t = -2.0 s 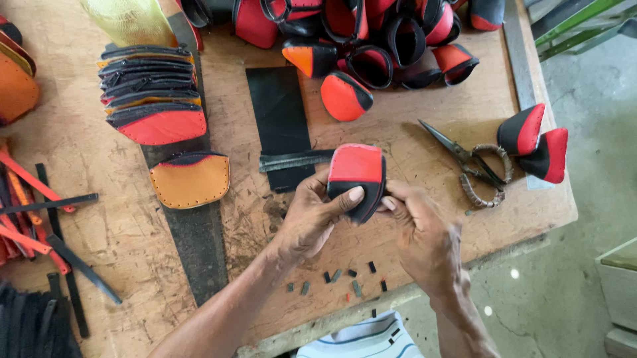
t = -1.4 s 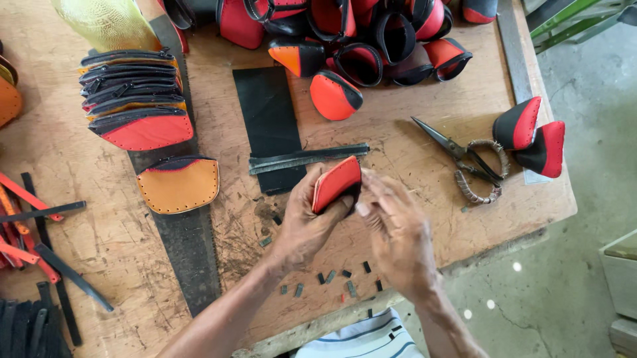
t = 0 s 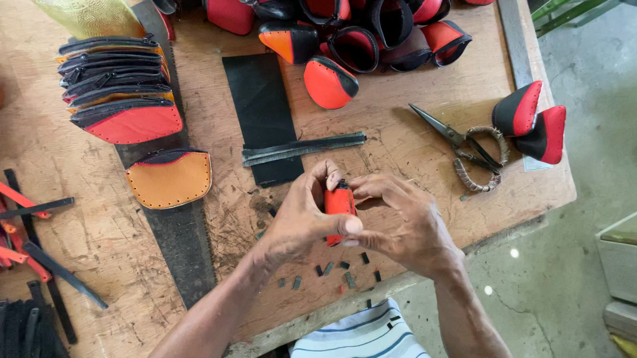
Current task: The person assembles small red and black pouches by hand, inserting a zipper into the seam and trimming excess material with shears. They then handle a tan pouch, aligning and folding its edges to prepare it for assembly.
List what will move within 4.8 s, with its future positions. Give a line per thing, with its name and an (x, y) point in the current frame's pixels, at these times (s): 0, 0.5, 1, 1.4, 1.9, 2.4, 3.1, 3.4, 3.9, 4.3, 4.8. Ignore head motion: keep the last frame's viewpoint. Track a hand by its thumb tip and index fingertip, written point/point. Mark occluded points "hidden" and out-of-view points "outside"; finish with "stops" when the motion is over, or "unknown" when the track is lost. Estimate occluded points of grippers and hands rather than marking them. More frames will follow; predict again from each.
red and black leather pouch: (339, 209) (341, 206) (355, 221) (364, 224) (356, 220) (355, 209) (354, 214) (348, 216) (348, 215) (349, 184) (360, 177)
left hand: (362, 220)/(337, 190) (367, 235)/(346, 189) (354, 205)/(345, 206) (367, 216)/(353, 213) (349, 209)/(335, 222) (357, 224)/(322, 211) (341, 220)/(336, 195) (343, 204)/(335, 183) (362, 231)/(345, 198) (338, 186)/(326, 155) (339, 190)/(330, 132)
right hand: (347, 243)/(354, 194) (367, 223)/(367, 206) (378, 211)/(370, 206) (393, 212)/(378, 210) (360, 231)/(375, 214) (381, 213)/(365, 202) (368, 198)/(367, 190) (363, 191)/(361, 174) (366, 194)/(363, 190) (376, 176)/(373, 174) (392, 187)/(388, 185)

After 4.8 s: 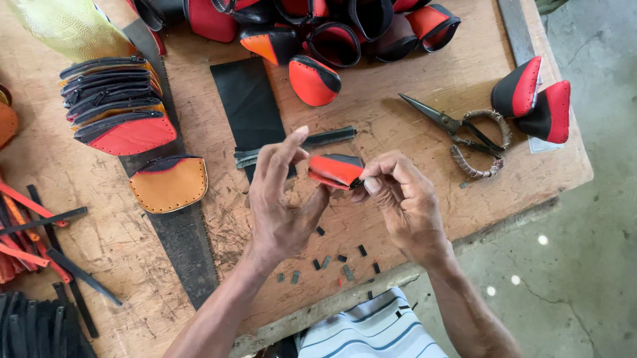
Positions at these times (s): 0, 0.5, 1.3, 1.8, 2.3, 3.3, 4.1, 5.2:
red and black leather pouch: (336, 171) (339, 168) (316, 162) (308, 171) (314, 168) (327, 182) (333, 220) (338, 217)
left hand: (320, 186)/(299, 130) (328, 194)/(323, 190) (334, 193)/(329, 167) (320, 182)/(307, 163) (328, 187)/(311, 163) (323, 195)/(312, 184) (335, 222)/(322, 203) (335, 210)/(316, 195)
right hand: (369, 179)/(367, 178) (377, 169)/(372, 166) (356, 181)/(358, 174) (347, 175)/(342, 172) (352, 173)/(350, 176) (342, 189)/(343, 179) (350, 211)/(346, 202) (351, 215)/(354, 204)

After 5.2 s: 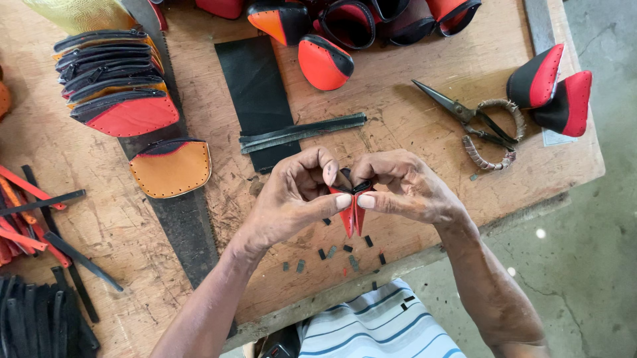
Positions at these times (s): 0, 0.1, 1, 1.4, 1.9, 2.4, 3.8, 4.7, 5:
red and black leather pouch: (349, 207) (351, 208) (354, 210) (354, 209) (355, 215) (351, 213) (351, 208) (366, 215) (351, 219)
left hand: (348, 200)/(328, 183) (349, 201)/(326, 184) (351, 214)/(335, 180) (350, 210)/(330, 179) (348, 213)/(330, 184) (346, 224)/(341, 189) (346, 221)/(332, 179) (347, 218)/(354, 178) (351, 205)/(349, 199)
right hand: (364, 206)/(366, 194) (363, 206)/(366, 195) (367, 216)/(367, 205) (363, 216)/(366, 205) (365, 226)/(369, 206) (365, 225)/(366, 213) (360, 223)/(356, 197) (385, 206)/(376, 200) (373, 222)/(365, 204)

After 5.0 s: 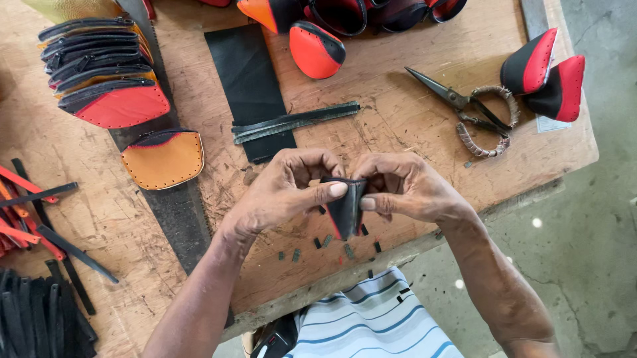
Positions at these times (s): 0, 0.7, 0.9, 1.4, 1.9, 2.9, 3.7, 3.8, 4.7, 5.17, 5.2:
red and black leather pouch: (343, 205) (341, 201) (341, 200) (339, 199) (343, 201) (340, 199) (342, 176) (348, 170) (335, 155) stops
left hand: (343, 190)/(341, 184) (343, 192)/(339, 194) (341, 191)/(338, 192) (340, 189)/(340, 159) (344, 199)/(337, 163) (336, 206)/(335, 166) (322, 174)/(310, 146) (331, 166)/(328, 152) (332, 168)/(324, 141) stops
right hand: (366, 207)/(358, 190) (358, 193)/(363, 195) (357, 190)/(362, 192) (355, 192)/(352, 188) (359, 208)/(356, 201) (354, 212)/(350, 193) (376, 181)/(372, 141) (372, 168)/(376, 150) (360, 162)/(367, 144) (363, 156)/(369, 141) (363, 155)/(369, 140)

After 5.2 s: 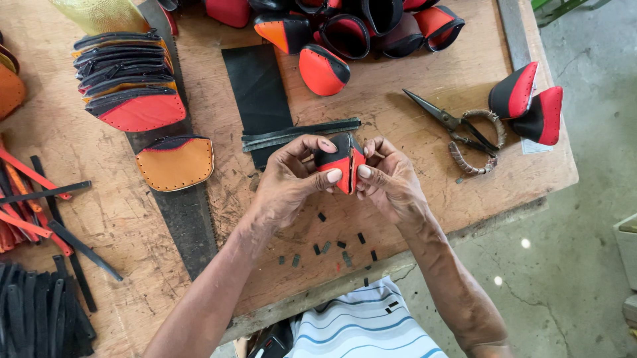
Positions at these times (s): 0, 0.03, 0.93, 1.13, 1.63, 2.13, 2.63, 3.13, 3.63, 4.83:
red and black leather pouch: (339, 162) (339, 163) (339, 160) (339, 160) (339, 161) (339, 162) (334, 166) (333, 174) (332, 174) (327, 173)
left hand: (335, 175)/(328, 151) (334, 174)/(328, 150) (334, 173)/(328, 149) (337, 176)/(328, 148) (338, 179)/(327, 150) (339, 179)/(328, 150) (337, 181)/(317, 147) (334, 188)/(317, 154) (335, 185)/(314, 151) (333, 180)/(323, 157)
right hand: (364, 167)/(370, 153) (364, 166)/(370, 153) (363, 163)/(368, 151) (362, 167)/(368, 150) (360, 171)/(364, 152) (359, 174)/(362, 153) (352, 178)/(361, 157) (345, 185)/(355, 163) (350, 183)/(352, 165) (349, 182)/(356, 174)

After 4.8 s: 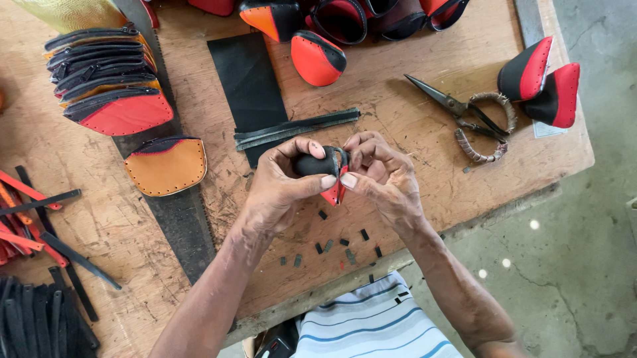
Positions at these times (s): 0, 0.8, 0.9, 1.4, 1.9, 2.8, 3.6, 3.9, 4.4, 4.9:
red and black leather pouch: (324, 172) (329, 178) (329, 178) (331, 179) (340, 191) (334, 192) stops
left hand: (331, 180)/(319, 155) (329, 181)/(318, 157) (331, 179)/(318, 155) (337, 185)/(324, 158) (341, 214)/(330, 187) (342, 201)/(331, 175) (340, 208)/(326, 182) (344, 209)/(328, 184) (346, 212)/(333, 186) (347, 213)/(327, 187)
right hand: (347, 181)/(356, 172) (353, 185)/(360, 177) (353, 186)/(358, 179) (350, 186)/(362, 182) (368, 208)/(373, 180) (359, 200)/(368, 177) (358, 207)/(366, 182) (359, 204)/(366, 182) (362, 207)/(372, 183) (366, 210)/(368, 188)

